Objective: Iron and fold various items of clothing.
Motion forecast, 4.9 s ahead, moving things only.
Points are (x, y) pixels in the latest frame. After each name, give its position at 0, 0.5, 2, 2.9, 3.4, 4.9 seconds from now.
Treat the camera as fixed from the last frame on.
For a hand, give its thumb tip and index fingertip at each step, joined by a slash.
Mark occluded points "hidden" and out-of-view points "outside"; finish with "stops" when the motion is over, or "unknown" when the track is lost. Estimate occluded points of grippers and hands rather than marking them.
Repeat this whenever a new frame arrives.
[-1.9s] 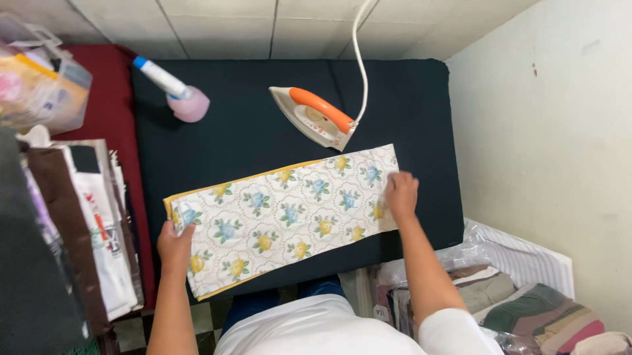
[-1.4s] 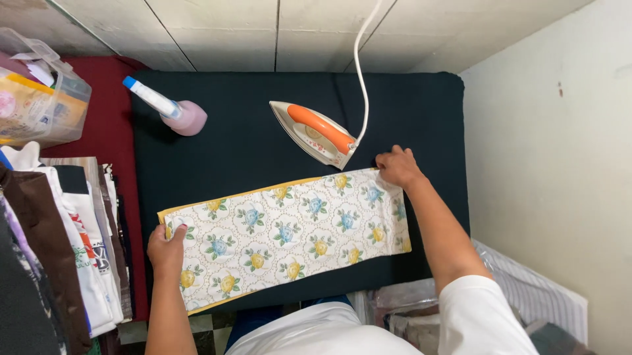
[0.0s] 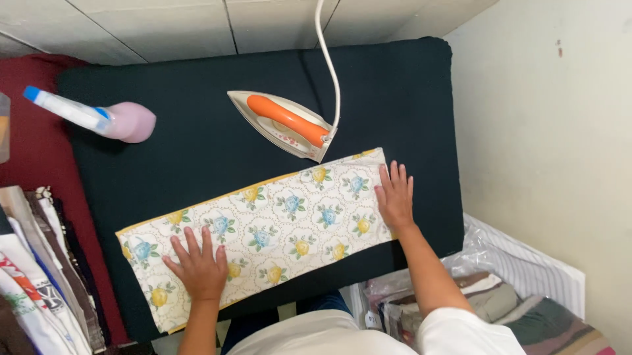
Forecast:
white iron with orange handle: (286, 125) (286, 125) (365, 173) (166, 233) (241, 256) (341, 213)
left hand: (221, 245)/(205, 227) (234, 252)/(220, 232) (230, 258)/(217, 238) (151, 325)/(133, 319) (155, 317)/(150, 315) (201, 277)/(178, 257)
right hand: (376, 186)/(383, 166) (390, 198)/(401, 190) (378, 176)/(375, 170) (151, 244)/(142, 244) (242, 280)/(231, 269) (352, 226)/(359, 217)

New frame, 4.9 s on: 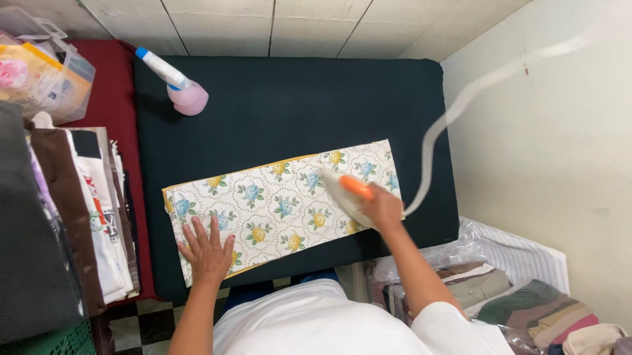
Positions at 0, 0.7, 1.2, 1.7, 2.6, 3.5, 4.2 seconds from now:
white iron with orange handle: (354, 194) (367, 155) (252, 181) (212, 191) (208, 236) (261, 260) (393, 196)
left hand: (231, 238)/(213, 218) (232, 240)/(205, 220) (229, 244)/(192, 224) (225, 245)/(186, 225) (189, 272)/(166, 262) (208, 253)/(205, 239) (255, 246)/(236, 222)
right hand: (367, 197)/(372, 190) (383, 151)/(379, 146) (267, 172)/(261, 171) (229, 180)/(219, 175) (229, 225)/(220, 226) (279, 263)/(269, 260) (401, 202)/(411, 200)

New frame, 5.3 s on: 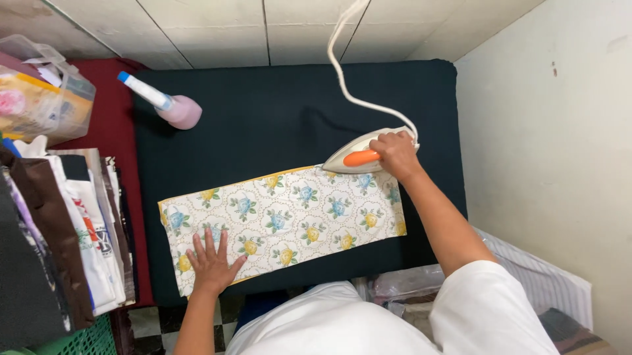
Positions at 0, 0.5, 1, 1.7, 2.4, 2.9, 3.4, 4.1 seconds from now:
white iron with orange handle: (365, 154) (373, 179) (370, 215) (372, 237) (433, 178) (443, 157) stops
yellow and white floral garment: (283, 221) (283, 221) (283, 221) (283, 221) (283, 221) (291, 207) (294, 205) (230, 223)
left hand: (247, 257)/(224, 232) (246, 256)/(225, 229) (246, 252)/(223, 225) (242, 251)/(220, 224) (258, 238)/(237, 218) (304, 206)/(291, 186) (303, 182)/(291, 164) (303, 254)/(299, 238)
right hand: (384, 148)/(376, 148) (392, 180)/(386, 178) (388, 216)/(377, 213) (392, 244)/(384, 241) (448, 186)/(453, 179) (391, 190)/(402, 181) (405, 198)/(403, 173) (210, 244)/(214, 219)

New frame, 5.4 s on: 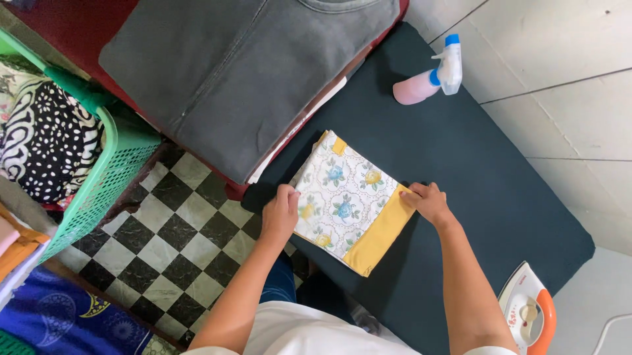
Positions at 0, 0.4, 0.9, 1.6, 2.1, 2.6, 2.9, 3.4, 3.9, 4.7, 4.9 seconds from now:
white iron with orange handle: (526, 314) (526, 314) (526, 314) (526, 314) (514, 319) (349, 236) (299, 221) (316, 185) (344, 157) (418, 213) (431, 233)
left hand: (297, 193)/(291, 193) (291, 192)/(286, 183) (335, 175)/(334, 150) (327, 177)/(331, 153) (286, 207)/(281, 191) (253, 212)/(254, 202) (241, 217)/(243, 209) (280, 216)/(285, 204) (300, 196)/(304, 173) (308, 175)/(304, 152) (305, 179)/(298, 160)
right hand: (403, 192)/(407, 193) (404, 192)/(407, 196) (383, 199)/(399, 187) (411, 252)/(428, 237) (521, 325)/(535, 326) (357, 255)/(362, 241) (304, 236)/(305, 228) (327, 190)/(333, 186) (358, 163)/(362, 154) (428, 218)/(441, 210) (440, 237)/(451, 232)

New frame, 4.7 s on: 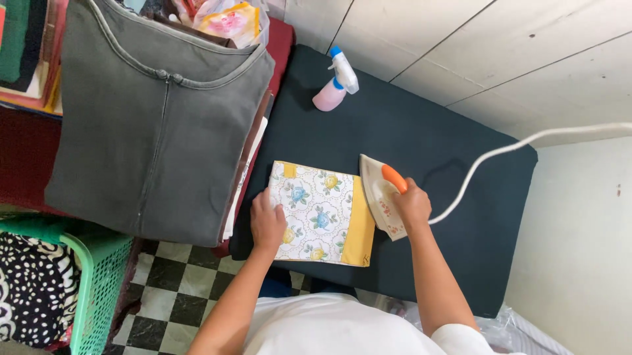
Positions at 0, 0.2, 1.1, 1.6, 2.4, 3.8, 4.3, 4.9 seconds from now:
white iron with orange handle: (385, 194) (403, 204) (440, 216) (440, 216) (392, 203) (331, 226) (370, 224) (388, 168)
yellow and white floral garment: (321, 214) (321, 214) (329, 207) (362, 201) (335, 207) stops
left hand: (281, 206)/(268, 189) (280, 210)/(266, 197) (310, 217)/(301, 212) (298, 151)/(318, 154) (302, 257)/(298, 263) (288, 250)/(286, 240) (304, 256)/(292, 259) (305, 259)/(294, 261)
right hand: (395, 194)/(402, 183) (411, 205)/(419, 196) (361, 224)/(356, 201) (369, 271)/(367, 260) (392, 213)/(403, 206) (331, 233)/(344, 223) (372, 227)/(380, 219) (388, 164)/(395, 163)

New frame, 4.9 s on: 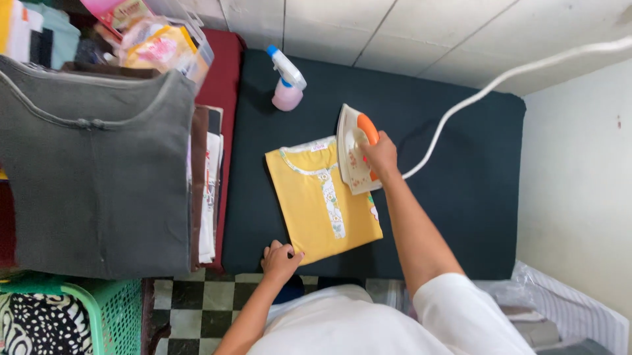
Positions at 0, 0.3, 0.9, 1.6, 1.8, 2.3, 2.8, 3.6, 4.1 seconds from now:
white iron with orange handle: (358, 149) (370, 206) (347, 242) (382, 247) (412, 242) (434, 242) (434, 242) hidden hidden
yellow and white floral garment: (324, 200) (324, 200) (324, 200) (324, 200) (324, 200) (330, 208) (324, 242) (116, 166) (126, 151)
left hand: (303, 255)/(293, 259) (302, 257)/(293, 261) (295, 264)/(294, 261) (319, 264)/(318, 256) (334, 250)/(335, 244) (333, 251)/(334, 244) (314, 311)/(308, 291) (67, 271)/(75, 252) (70, 258)/(78, 243)
right hand: (363, 144)/(371, 141) (372, 204)/(380, 200) (360, 250)/(356, 232) (394, 250)/(389, 238) (420, 241)/(420, 229) (371, 254)/(360, 253) (299, 203)/(276, 204) (27, 103)/outside (69, 87)/(23, 54)

